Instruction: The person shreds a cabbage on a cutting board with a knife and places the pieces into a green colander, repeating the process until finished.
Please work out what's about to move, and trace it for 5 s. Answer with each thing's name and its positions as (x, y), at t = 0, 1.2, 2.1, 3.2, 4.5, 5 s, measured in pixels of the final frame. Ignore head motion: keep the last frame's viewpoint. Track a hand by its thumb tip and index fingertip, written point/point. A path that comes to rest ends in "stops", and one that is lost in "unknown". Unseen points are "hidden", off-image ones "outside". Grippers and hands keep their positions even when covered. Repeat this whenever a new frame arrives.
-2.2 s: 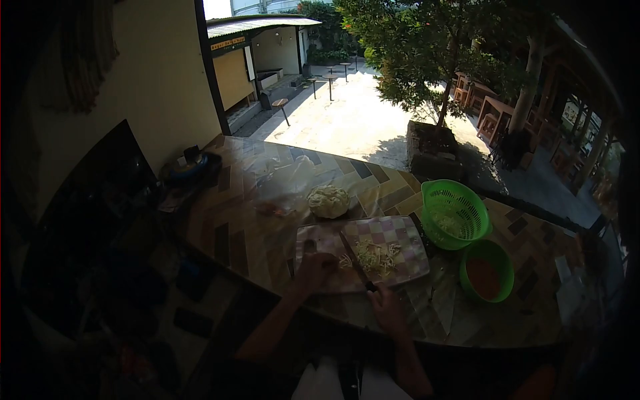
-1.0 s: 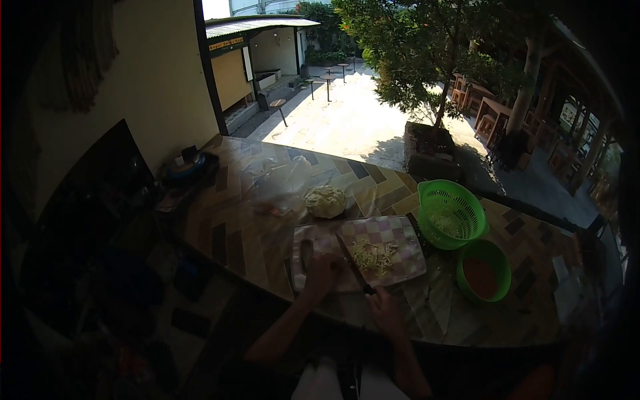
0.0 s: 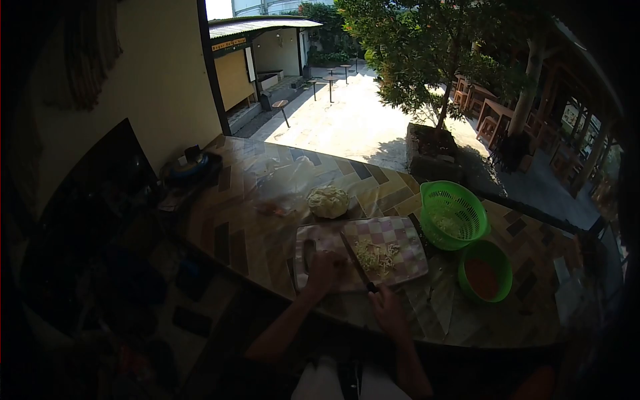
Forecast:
right hand: (370, 294)/(375, 291) (372, 296)/(377, 290) (364, 287)/(371, 279) (359, 288)/(363, 283) (353, 293)/(360, 288) (355, 285)/(360, 282)

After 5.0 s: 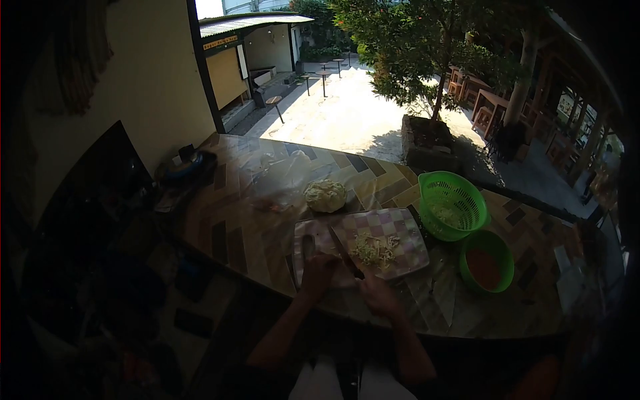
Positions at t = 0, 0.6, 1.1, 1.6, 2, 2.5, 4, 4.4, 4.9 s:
right hand: (356, 279)/(361, 276) (356, 280)/(359, 276) (348, 277)/(354, 270) (345, 287)/(353, 281) (351, 282)/(356, 278) (349, 276)/(353, 269) (354, 275)/(358, 262) (349, 273)/(357, 267) (358, 273)/(365, 268)

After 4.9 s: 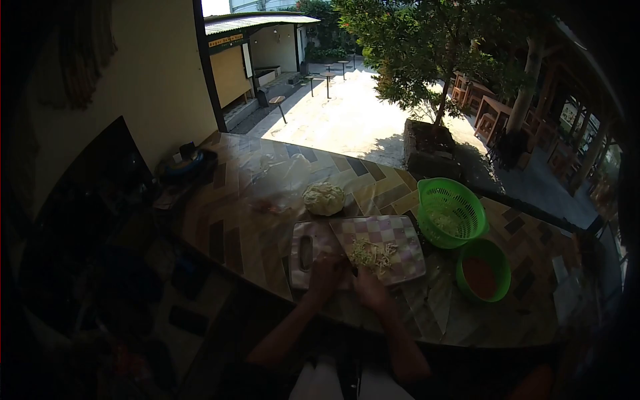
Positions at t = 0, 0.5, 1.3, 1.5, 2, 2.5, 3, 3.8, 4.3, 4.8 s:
black-handled kitchen knife: (344, 253) (347, 253) (364, 254) (361, 254) (363, 254) (375, 247) (416, 251) (405, 253) (414, 254) (415, 258)
pile of shredded cabbage: (373, 255) (373, 255) (373, 255) (373, 255) (373, 255) (375, 257) (368, 259) (360, 260) (362, 259) (355, 263)
left hand: (345, 264)/(346, 262) (345, 265)/(348, 259) (345, 257)/(348, 252) (347, 256)/(351, 250) (357, 260)/(359, 252) (363, 254)/(365, 247) (378, 249)/(381, 251) (370, 240)/(375, 238) (389, 242)/(389, 241) (385, 260)/(396, 248)
right hand: (354, 277)/(360, 273) (354, 280)/(361, 276) (370, 279)/(372, 279) (368, 280)/(369, 273) (370, 278)/(368, 274) (382, 275)/(381, 273) (419, 280)/(417, 279) (410, 283)/(407, 280) (418, 285)/(416, 280) (420, 290)/(418, 285)

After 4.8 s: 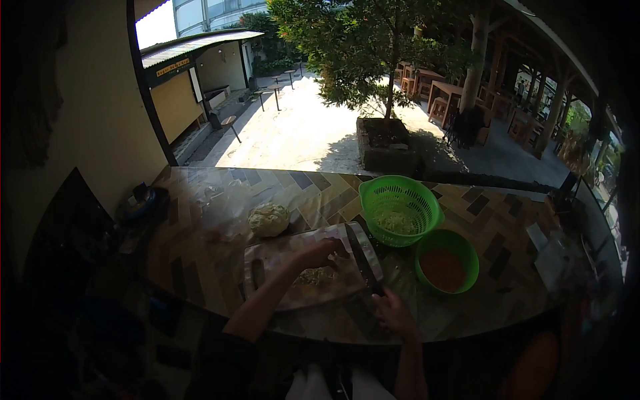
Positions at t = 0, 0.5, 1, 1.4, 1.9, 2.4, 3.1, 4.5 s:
left hand: (337, 271)/(347, 256) (334, 279)/(346, 263) (344, 262)/(345, 258) (341, 252)/(346, 247) (344, 257)/(346, 254) (331, 266)/(337, 257) (342, 266)/(351, 260) (332, 260)/(335, 258)

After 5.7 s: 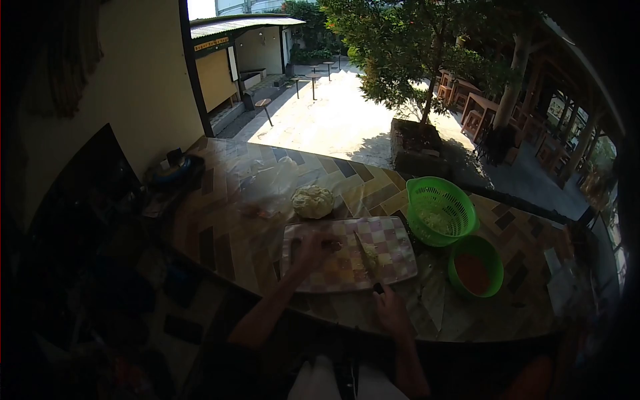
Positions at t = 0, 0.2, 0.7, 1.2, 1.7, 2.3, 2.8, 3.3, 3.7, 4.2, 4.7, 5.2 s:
black-handled kitchen knife: (368, 265) (351, 272) (367, 261) (357, 262) (357, 264) (359, 262) (359, 259) (356, 264) (351, 256) (351, 262) stops
left hand: (338, 247)/(338, 240) (335, 250)/(336, 243) (346, 260)/(348, 252) (336, 264)/(340, 254) (328, 261)/(333, 256) (340, 266)/(344, 255) (344, 263)/(346, 254) (343, 264)/(346, 261) (345, 266)/(348, 263) (343, 264)/(346, 260) stops
right hand: (374, 294)/(379, 284) (362, 299)/(364, 294) (373, 291)/(377, 285) (366, 292)/(369, 288) (367, 291)/(371, 289) (366, 290)/(368, 286) (367, 288)/(370, 285) (363, 294)/(367, 289) (356, 283)/(362, 281) (356, 289)/(361, 283) (352, 289)/(358, 287) (351, 291)/(357, 287)

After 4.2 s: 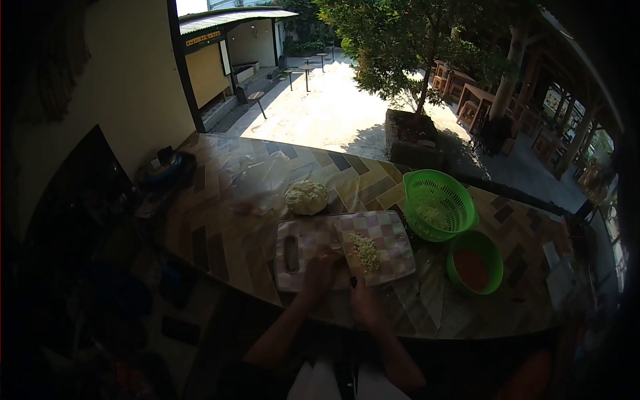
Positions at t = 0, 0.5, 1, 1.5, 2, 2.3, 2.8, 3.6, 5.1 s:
left hand: (339, 263)/(341, 258) (336, 263)/(339, 258) (336, 263)/(337, 259) (333, 263)/(335, 258) (333, 263)/(335, 257) (332, 264)/(336, 260) (332, 263)/(334, 258) (329, 262)/(332, 257) (327, 260)/(320, 253)

